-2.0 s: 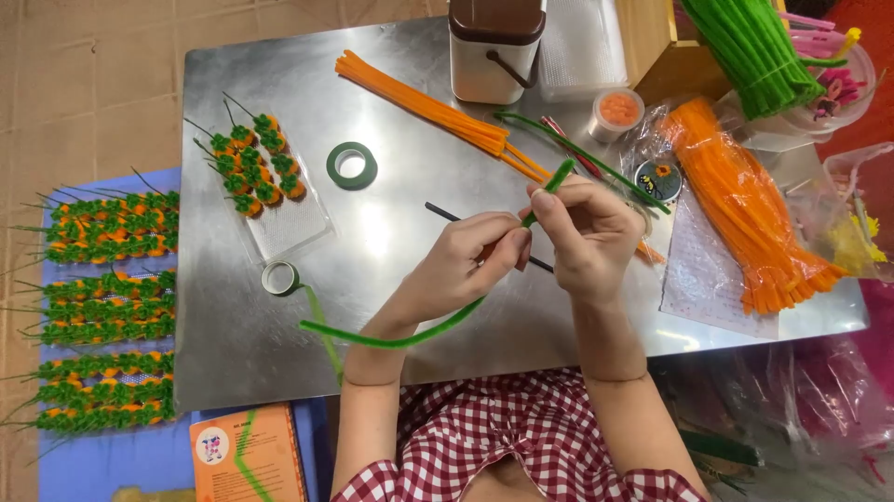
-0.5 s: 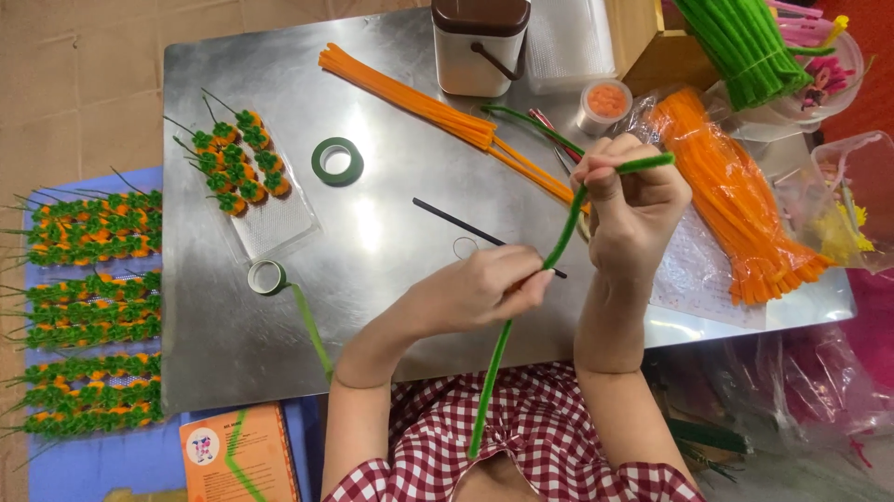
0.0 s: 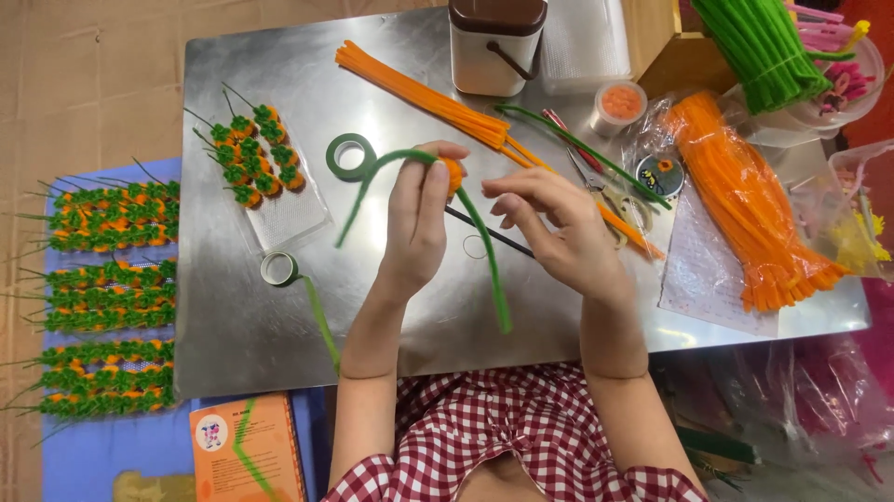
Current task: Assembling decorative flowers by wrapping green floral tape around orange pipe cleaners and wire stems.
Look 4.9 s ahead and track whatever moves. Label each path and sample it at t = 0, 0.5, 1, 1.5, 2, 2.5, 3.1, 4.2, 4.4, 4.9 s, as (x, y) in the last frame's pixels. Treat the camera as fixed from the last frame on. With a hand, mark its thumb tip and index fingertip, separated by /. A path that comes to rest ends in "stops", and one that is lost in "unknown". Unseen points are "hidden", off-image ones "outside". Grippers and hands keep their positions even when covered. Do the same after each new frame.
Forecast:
orange pipe-cleaner bud with green stem: (448, 174) (436, 193) (409, 191) (483, 194) (483, 351) (468, 446) (469, 353) (461, 335) (481, 342) (464, 328)
left hand: (434, 167)/(464, 158) (467, 172)/(468, 192) (432, 162)/(432, 204) (461, 218)/(468, 180) (502, 358)/(512, 339) (490, 457)/(470, 494) (475, 347)/(492, 318) (445, 321)/(486, 329) (471, 331)/(505, 330) (445, 330)/(484, 322)
right hand: (507, 197)/(487, 187) (466, 218)/(472, 226) (438, 229)/(445, 243) (512, 196)/(506, 192) (512, 349)/(504, 344) (524, 455)/(525, 453) (495, 354)/(485, 342) (477, 358)/(449, 370) (478, 377)/(469, 388) (497, 352)/(481, 358)

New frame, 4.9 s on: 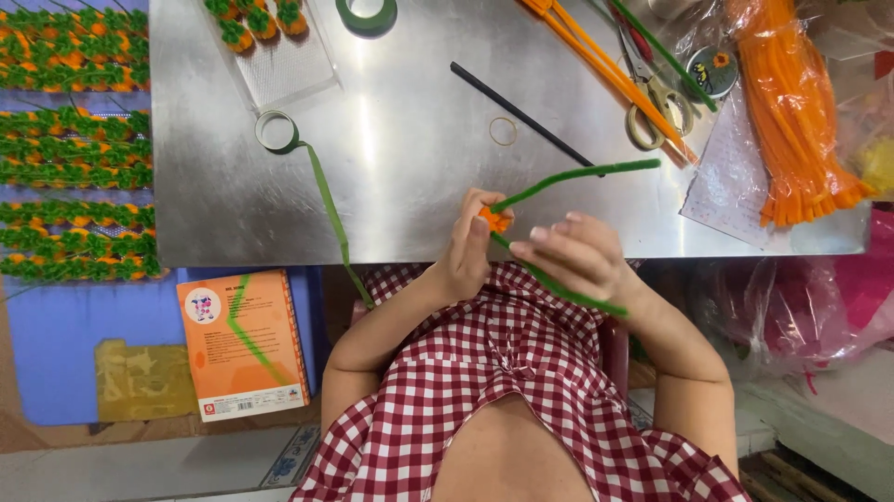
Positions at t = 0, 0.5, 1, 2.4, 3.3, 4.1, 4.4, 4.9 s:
orange pipe-cleaner bud with green stem: (494, 219) (507, 242) (503, 236) (531, 264) (536, 212) (522, 213) (523, 216) (508, 240)
left hand: (475, 219)/(512, 217) (508, 262)/(524, 234) (503, 242)/(514, 235) (505, 256)/(512, 249) (543, 226)/(541, 201) (536, 231)/(548, 200) (534, 232)/(550, 193) (520, 252)/(540, 241)
right hand: (528, 245)/(514, 249) (512, 250)/(512, 232) (519, 244)/(517, 242) (521, 258)/(518, 252) (543, 211)/(536, 228) (536, 209)/(534, 213) (545, 213)/(565, 179) (536, 234)/(523, 244)

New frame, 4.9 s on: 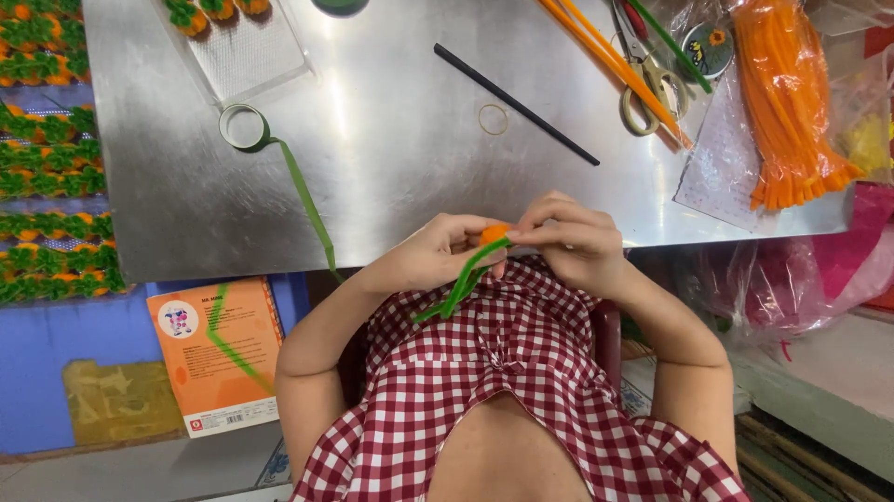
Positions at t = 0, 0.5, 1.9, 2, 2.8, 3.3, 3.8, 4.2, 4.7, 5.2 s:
orange pipe-cleaner bud with green stem: (494, 237) (499, 242) (511, 269) (510, 271) (513, 251) (519, 240) (495, 197) (493, 218) (487, 219) (504, 223)
left hand: (508, 249)/(527, 236) (500, 250)/(522, 243) (513, 283)/(514, 295) (512, 285)/(516, 297) (513, 268)/(529, 258) (519, 255)/(535, 226) (497, 209)/(496, 174) (502, 220)/(497, 211) (492, 224)/(495, 211) (508, 234)/(507, 214)
right hand: (523, 228)/(511, 241) (535, 237)/(517, 251) (551, 289)/(542, 282) (553, 296)/(543, 285) (541, 252)/(539, 243) (539, 245)/(538, 246) (515, 231)/(517, 203) (499, 246)/(507, 226) (512, 232)/(503, 219) (531, 222)/(525, 216)

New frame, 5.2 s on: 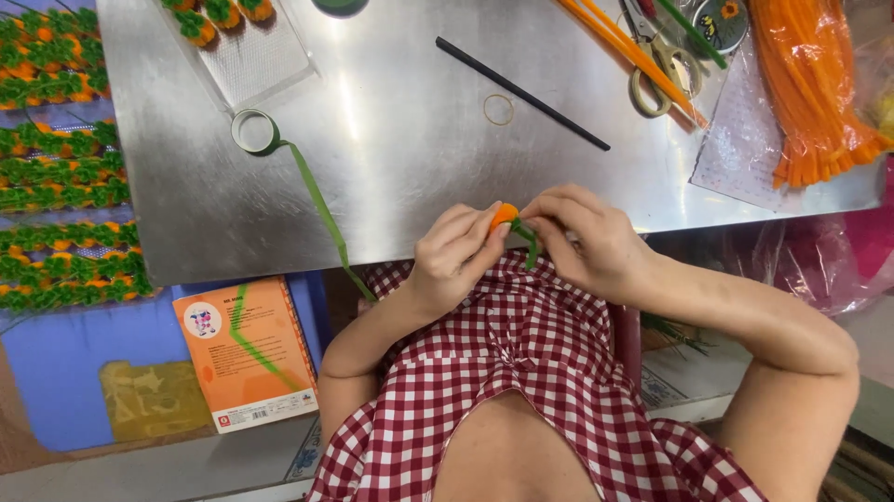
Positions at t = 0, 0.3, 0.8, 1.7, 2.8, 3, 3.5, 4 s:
orange pipe-cleaner bud with green stem: (506, 218) (499, 211) (497, 226) (515, 250) (528, 228) (523, 219) (506, 218) (508, 225)
left hand: (510, 228)/(507, 209) (504, 223)/(499, 202) (502, 242)/(502, 214) (516, 265)/(527, 251) (525, 238)/(542, 217) (520, 234)/(531, 212) (507, 225)/(512, 193) (503, 229)/(510, 208)
right hand: (533, 216)/(527, 209) (519, 208)/(539, 207) (513, 223)/(542, 234) (539, 263)/(531, 260) (540, 231)/(545, 238) (537, 222)/(542, 234) (524, 232)/(518, 208) (532, 243)/(515, 233)

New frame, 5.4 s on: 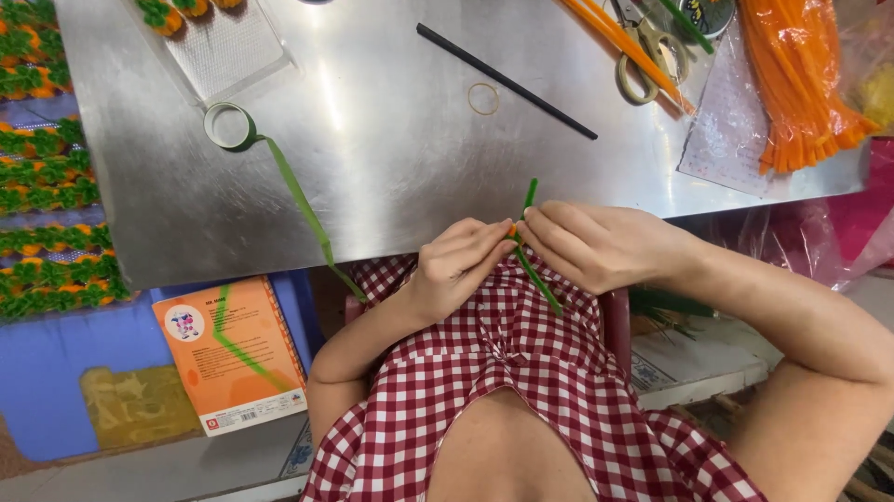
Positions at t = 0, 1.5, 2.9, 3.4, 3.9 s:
orange pipe-cleaner bud with green stem: (514, 233) (520, 240) (503, 197) (501, 204) (515, 221)
left hand: (513, 243)/(514, 220) (517, 252)/(527, 222) (501, 200)/(492, 175) (499, 205)/(505, 188) (513, 232)/(521, 205)
right hand: (537, 231)/(524, 227) (553, 244)/(535, 240) (515, 227)/(510, 203) (516, 227)/(508, 210) (528, 228)/(527, 223)

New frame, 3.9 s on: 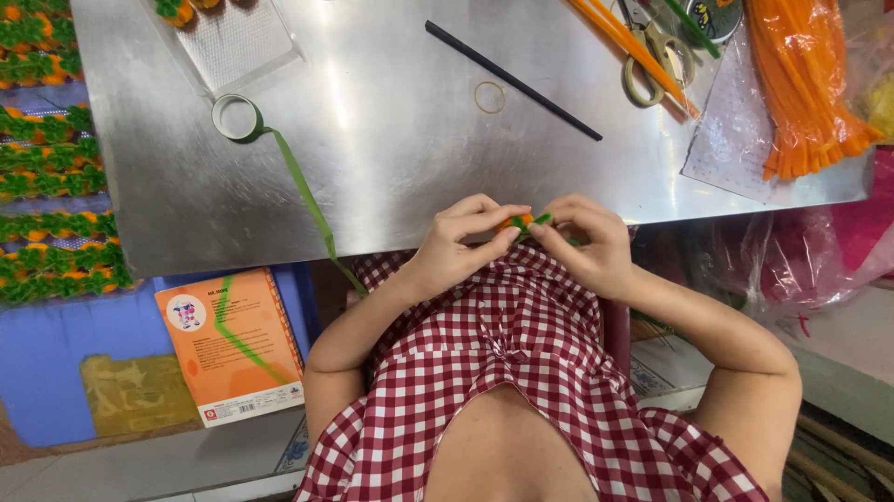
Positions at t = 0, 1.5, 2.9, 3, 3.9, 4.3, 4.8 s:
orange pipe-cleaner bud with green stem: (520, 222) (507, 192) (508, 226) (510, 227) (519, 227) (523, 229) (518, 264)
left hand: (517, 232)/(526, 205) (511, 203)/(515, 190) (503, 225)/(508, 198) (505, 224)/(513, 207) (514, 234)/(518, 207) (518, 241)/(530, 212) (514, 272)/(530, 259)
right hand: (533, 229)/(531, 224) (525, 190)/(570, 202) (523, 231)/(523, 219) (522, 234)/(522, 223) (529, 234)/(534, 228) (528, 238)/(530, 232) (546, 255)/(532, 248)

